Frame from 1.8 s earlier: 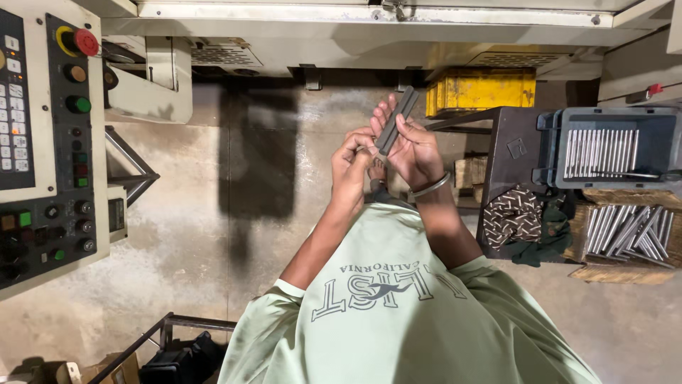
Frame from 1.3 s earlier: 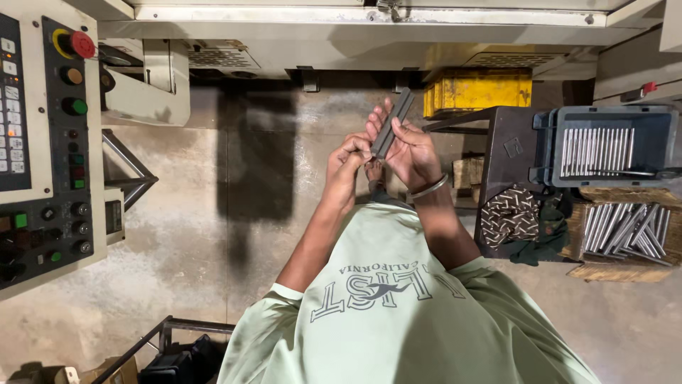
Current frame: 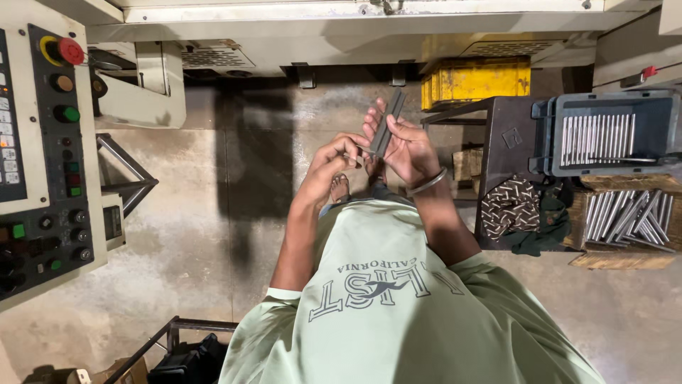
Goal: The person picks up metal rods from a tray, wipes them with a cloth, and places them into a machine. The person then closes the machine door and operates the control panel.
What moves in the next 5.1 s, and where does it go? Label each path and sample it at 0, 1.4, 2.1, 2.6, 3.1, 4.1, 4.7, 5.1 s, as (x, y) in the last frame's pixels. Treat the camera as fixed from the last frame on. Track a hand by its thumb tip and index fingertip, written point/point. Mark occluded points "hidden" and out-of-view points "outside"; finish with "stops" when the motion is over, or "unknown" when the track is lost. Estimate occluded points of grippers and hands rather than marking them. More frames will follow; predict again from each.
steel rod: (384, 122) (384, 121) (374, 144) (366, 159) (365, 114) outside outside outside
steel rod: (391, 124) (391, 122) (381, 144) (375, 160) (373, 114) outside (371, 10) hidden
left hand: (347, 164)/(352, 164) (350, 146)/(348, 143) (366, 168)/(386, 151) (375, 158)/(377, 152) (372, 115)/(376, 107) outside outside outside
right hand: (392, 116)/(379, 102) (383, 127)/(376, 107) (380, 128)/(363, 130) (373, 160)/(362, 158) (374, 137)/(371, 115) (374, 15)/outside (359, 15)/outside (356, 2)/outside

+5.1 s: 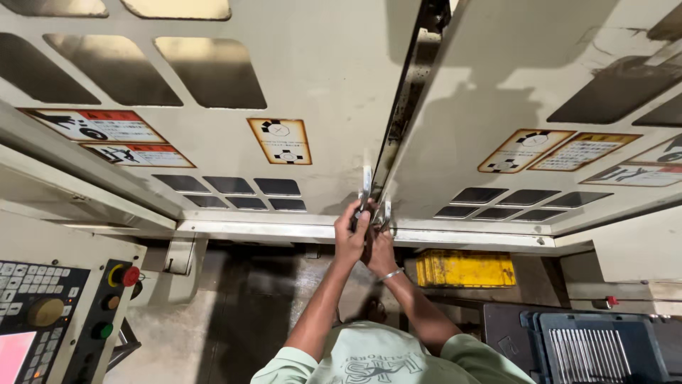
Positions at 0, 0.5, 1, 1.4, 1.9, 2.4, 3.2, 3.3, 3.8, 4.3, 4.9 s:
right hand: (355, 233)/(362, 210) (355, 233)/(357, 214) (355, 231)/(359, 211) (354, 232)/(357, 215) (355, 231)/(356, 218) stops

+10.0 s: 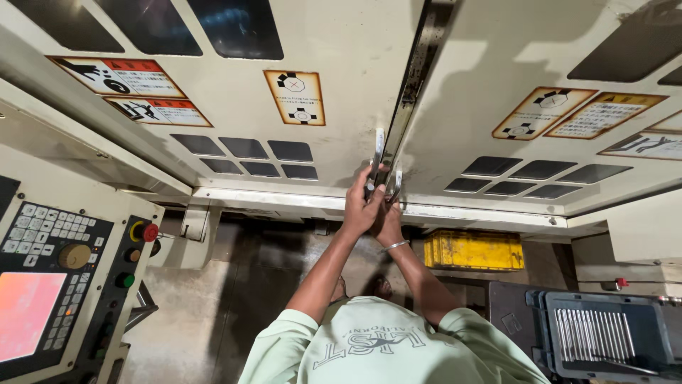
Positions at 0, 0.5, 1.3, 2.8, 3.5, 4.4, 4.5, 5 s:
steel rod: (370, 189) (368, 188) (370, 187) (350, 175) hidden hidden hidden hidden
left hand: (383, 185)/(380, 165) (382, 185)/(378, 164) (382, 184)/(380, 163) (365, 169)/(364, 159) (376, 167)/(388, 172) (377, 157)/(392, 163) stops
right hand: (362, 205)/(366, 190) (361, 206)/(366, 187) (361, 208)/(367, 188) (374, 212)/(378, 184) (371, 206)/(379, 178) (363, 193)/(377, 170) stops

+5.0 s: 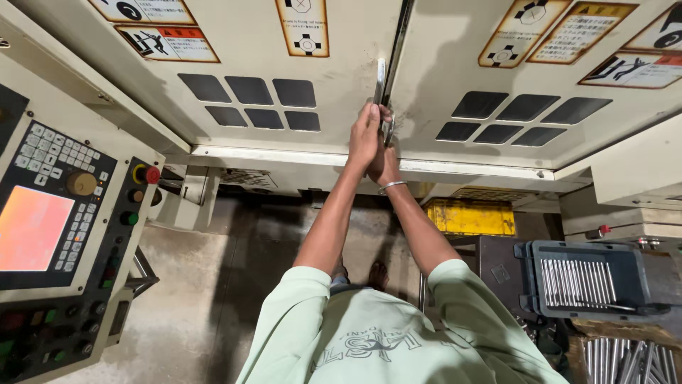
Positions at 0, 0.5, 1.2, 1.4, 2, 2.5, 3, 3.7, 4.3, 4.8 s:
cream sliding machine door with windows and red warning labels: (278, 18) (278, 17) (278, 17) (278, 16) (276, 16) (277, 16) (279, 21) (274, 25) (265, 40) (263, 52)
cream sliding machine door with windows and yellow caution labels: (522, 33) (522, 31) (521, 31) (521, 33) (521, 32) (521, 31) (522, 31) (533, 43) (536, 59) (537, 66)
left hand: (374, 104)/(387, 113) (375, 107)/(388, 114) (375, 110)/(390, 114) (373, 110)/(388, 113) (372, 110)/(385, 110) (377, 108)/(385, 108) (380, 106)/(387, 110) (373, 112)/(380, 114) (367, 128)/(370, 140) (364, 140)/(371, 149)
right hand: (360, 144)/(371, 125) (356, 148)/(362, 127) (358, 144)/(366, 121) (358, 150)/(364, 131) (355, 149)/(361, 132) (353, 146)/(360, 127) (355, 151)/(359, 136) (376, 155)/(384, 130) (376, 168)/(388, 142) (376, 174)/(386, 150)

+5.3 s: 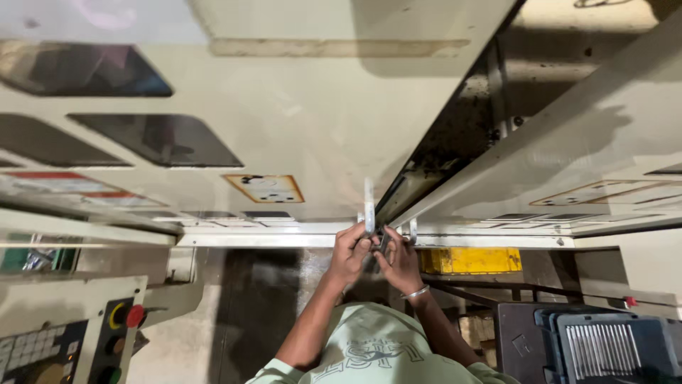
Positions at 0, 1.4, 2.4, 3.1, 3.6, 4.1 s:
steel rod: (384, 242) (377, 245) (377, 241) (377, 243) (375, 245) (372, 254)
cream sliding machine door with windows and red warning labels: (233, 178) (242, 143) (242, 127) (241, 126) (239, 121) (240, 110)
cream sliding machine door with windows and yellow caution labels: (586, 191) (572, 151) (557, 132) (559, 130) (555, 124) (556, 117)
left hand: (368, 241)/(374, 239) (376, 222)/(379, 226) (376, 214)/(383, 217) (377, 212)/(382, 217) (376, 209)/(384, 211) (376, 202)/(381, 208)
right hand: (376, 252)/(387, 226) (376, 241)/(382, 217) (368, 240)/(373, 216) (369, 242)/(376, 209) (369, 240)/(372, 207) (363, 236)/(371, 198)

